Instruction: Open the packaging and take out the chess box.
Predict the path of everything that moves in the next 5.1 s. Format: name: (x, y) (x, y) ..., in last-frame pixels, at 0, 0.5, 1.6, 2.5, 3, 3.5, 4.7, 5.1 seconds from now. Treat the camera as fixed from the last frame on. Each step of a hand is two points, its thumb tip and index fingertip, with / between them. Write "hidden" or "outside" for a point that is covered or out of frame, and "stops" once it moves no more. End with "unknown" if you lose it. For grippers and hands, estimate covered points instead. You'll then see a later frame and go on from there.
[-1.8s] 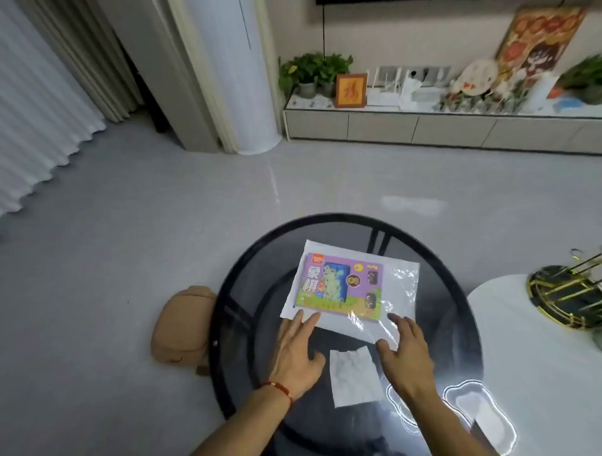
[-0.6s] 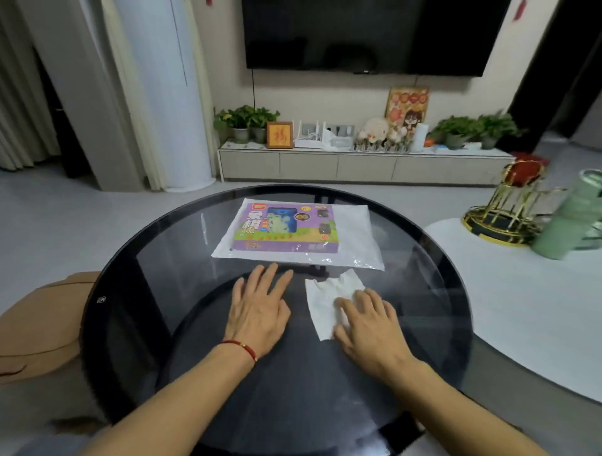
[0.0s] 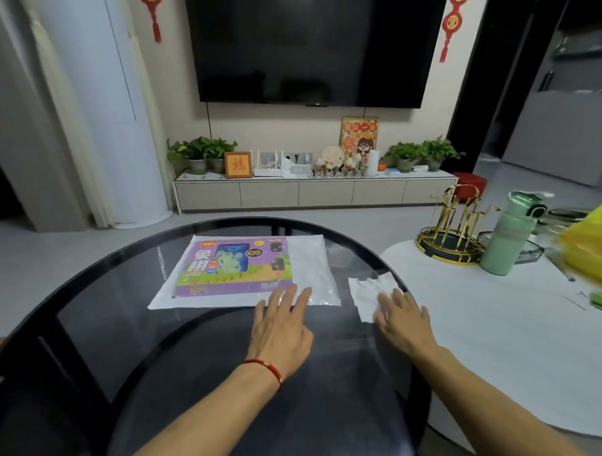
white and clear plastic bag: (250, 272) (249, 269) (239, 294) (222, 302) (182, 331) (189, 356) (138, 228) (208, 159)
purple cardboard packaging box: (235, 266) (235, 266) (218, 286) (208, 294) (224, 320) (220, 353) (237, 323) (235, 319)
left hand: (301, 323)/(306, 285) (255, 310)/(245, 278) (171, 297)/(157, 302) (120, 287)/(124, 300) (74, 294)/(69, 306) (85, 318)/(70, 327) (90, 92)/(87, 97) (231, 63)/(223, 52)
right hand: (380, 309)/(381, 300) (313, 293)/(313, 287) (306, 288)/(296, 287) (264, 308)/(274, 320) (279, 318)/(281, 321) (282, 332)/(282, 334) (289, 307)/(302, 302) (272, 234)/(291, 209)

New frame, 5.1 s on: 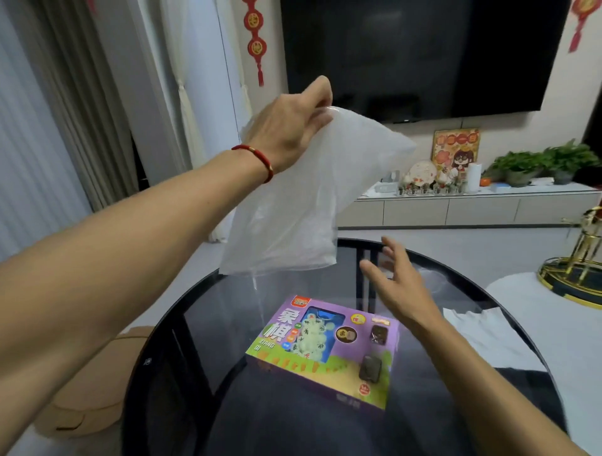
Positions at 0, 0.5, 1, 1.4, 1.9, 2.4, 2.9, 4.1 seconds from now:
white and clear plastic bag: (303, 188) (424, 238) outside outside outside stops
purple cardboard packaging box: (326, 346) (326, 346) (326, 346) (326, 346) (325, 344) (310, 339) (310, 333) (288, 324)
left hand: (332, 110)/(325, 101) (389, 123)/(376, 91) (497, 326)/(507, 294) (452, 342)/(467, 318) (353, 364)/(348, 342) (314, 377)/(314, 354) (311, 368)/(311, 345) (279, 356)/(279, 336)
right hand: (362, 261)/(381, 236) (485, 220)/(473, 224) outside outside (498, 323)/(498, 328) (370, 345)/(363, 344) (359, 343)/(367, 353) (366, 356)/(369, 331)

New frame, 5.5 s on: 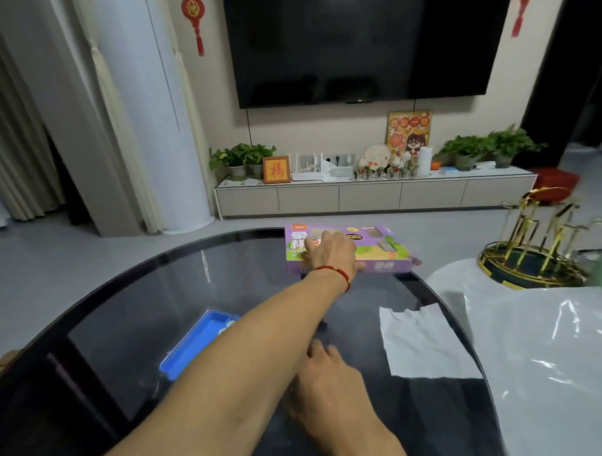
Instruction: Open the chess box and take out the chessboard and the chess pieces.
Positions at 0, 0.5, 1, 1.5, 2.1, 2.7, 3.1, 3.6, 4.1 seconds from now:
purple cardboard packaging box: (350, 248) (364, 258) (358, 256) stops
clear plastic insert tray: hidden (292, 394) (263, 374) stops
blue chess case with clear lid: (202, 343) (202, 343) (202, 343) (202, 343) (202, 343) (202, 343) (202, 343) (202, 343) (217, 370)
metal wire puzzle: hidden (312, 342) (312, 342) (318, 327) (318, 299) stops
metal ring puzzle: hidden (303, 397) (303, 397) (303, 397) (303, 397) (300, 405) (343, 300) (313, 316) (313, 316)
left hand: (362, 263)/(349, 252) (345, 269)/(348, 256) (216, 381)/(231, 342) (201, 382)/(221, 346) (203, 383)/(219, 355) (201, 384)/(218, 354) (203, 383)/(220, 354) (202, 383)/(219, 355) (202, 384)/(204, 359)
right hand: (289, 385)/(295, 341) (305, 388)/(321, 349) (294, 350)/(310, 345) (301, 332)/(311, 343) (324, 282)/(323, 274) (279, 426)/(285, 411) (352, 300)/(350, 303) (333, 321)/(328, 302) (214, 353)/(245, 322)

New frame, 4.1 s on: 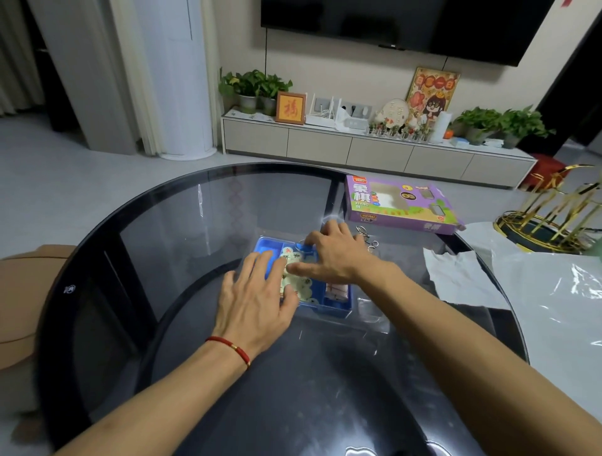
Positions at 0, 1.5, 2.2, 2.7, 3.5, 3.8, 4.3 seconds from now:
clear plastic insert tray: (325, 291) (287, 281) (270, 288) (270, 288) (267, 209) (284, 187) (290, 181)
blue chess case with clear lid: (303, 275) (398, 268) (461, 257) (455, 255) (407, 253) (408, 253) (413, 249)
small white paper slip: hidden (270, 270) (398, 234) (408, 239) stops
white chessboard sheet with red grid: (337, 291) (429, 300) (474, 284) (476, 287) (421, 276) (426, 270) (436, 259)
left hand: (285, 286)/(277, 269) (265, 277)/(258, 269) (399, 228)/(398, 230) (377, 233)/(385, 228) (330, 222)/(315, 214) (323, 206)/(326, 196) (371, 199)/(372, 201)
right hand: (289, 264)/(306, 243) (434, 256)/(429, 265) (519, 254)/(507, 260) (515, 250)/(504, 255) (451, 245)/(445, 252) (449, 237)/(441, 242) (461, 230)/(457, 232)

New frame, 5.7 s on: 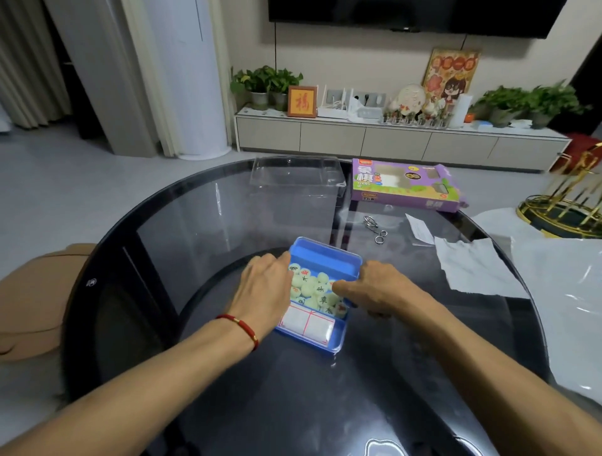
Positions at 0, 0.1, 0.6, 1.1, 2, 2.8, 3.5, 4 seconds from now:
blue chess case with clear lid: (315, 293) (316, 294) (317, 293) (319, 287) (316, 284) (325, 287) (238, 245) (223, 233)
white chessboard sheet with red grid: (307, 323) (307, 325) (317, 327) (326, 316) (326, 316) (326, 316) (327, 288) (312, 305)
left hand: (290, 263)/(289, 257) (289, 267)/(290, 256) (283, 269)/(284, 264) (284, 262)/(284, 242) (360, 341)/(332, 271) (229, 250)/(249, 253) (143, 252)/(144, 252) (156, 254)/(149, 245)
right hand: (337, 286)/(352, 294) (337, 285)/(355, 297) (364, 273)/(372, 295) (360, 231)/(371, 219) (349, 279)/(360, 273) (355, 262)/(359, 258) (342, 262)/(332, 271) (330, 290)/(316, 284)

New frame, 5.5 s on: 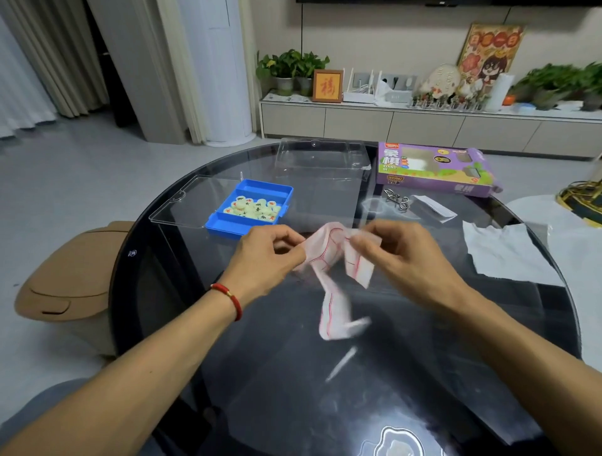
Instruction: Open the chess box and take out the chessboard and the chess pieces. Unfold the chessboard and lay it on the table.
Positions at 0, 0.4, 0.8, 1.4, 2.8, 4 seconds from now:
white chessboard sheet with red grid: (331, 263) (300, 282) (320, 259) (338, 271) (358, 315) (341, 299)
left hand: (303, 250)/(309, 248) (312, 246)/(298, 251) (295, 238)/(297, 237) (309, 252)/(295, 237) (251, 297)/(274, 294) (231, 226)/(225, 202)
right hand: (352, 235)/(355, 250) (343, 229)/(361, 228) (360, 258)/(348, 259) (382, 239)/(365, 239) (465, 324)/(450, 329) (312, 291)/(318, 245)

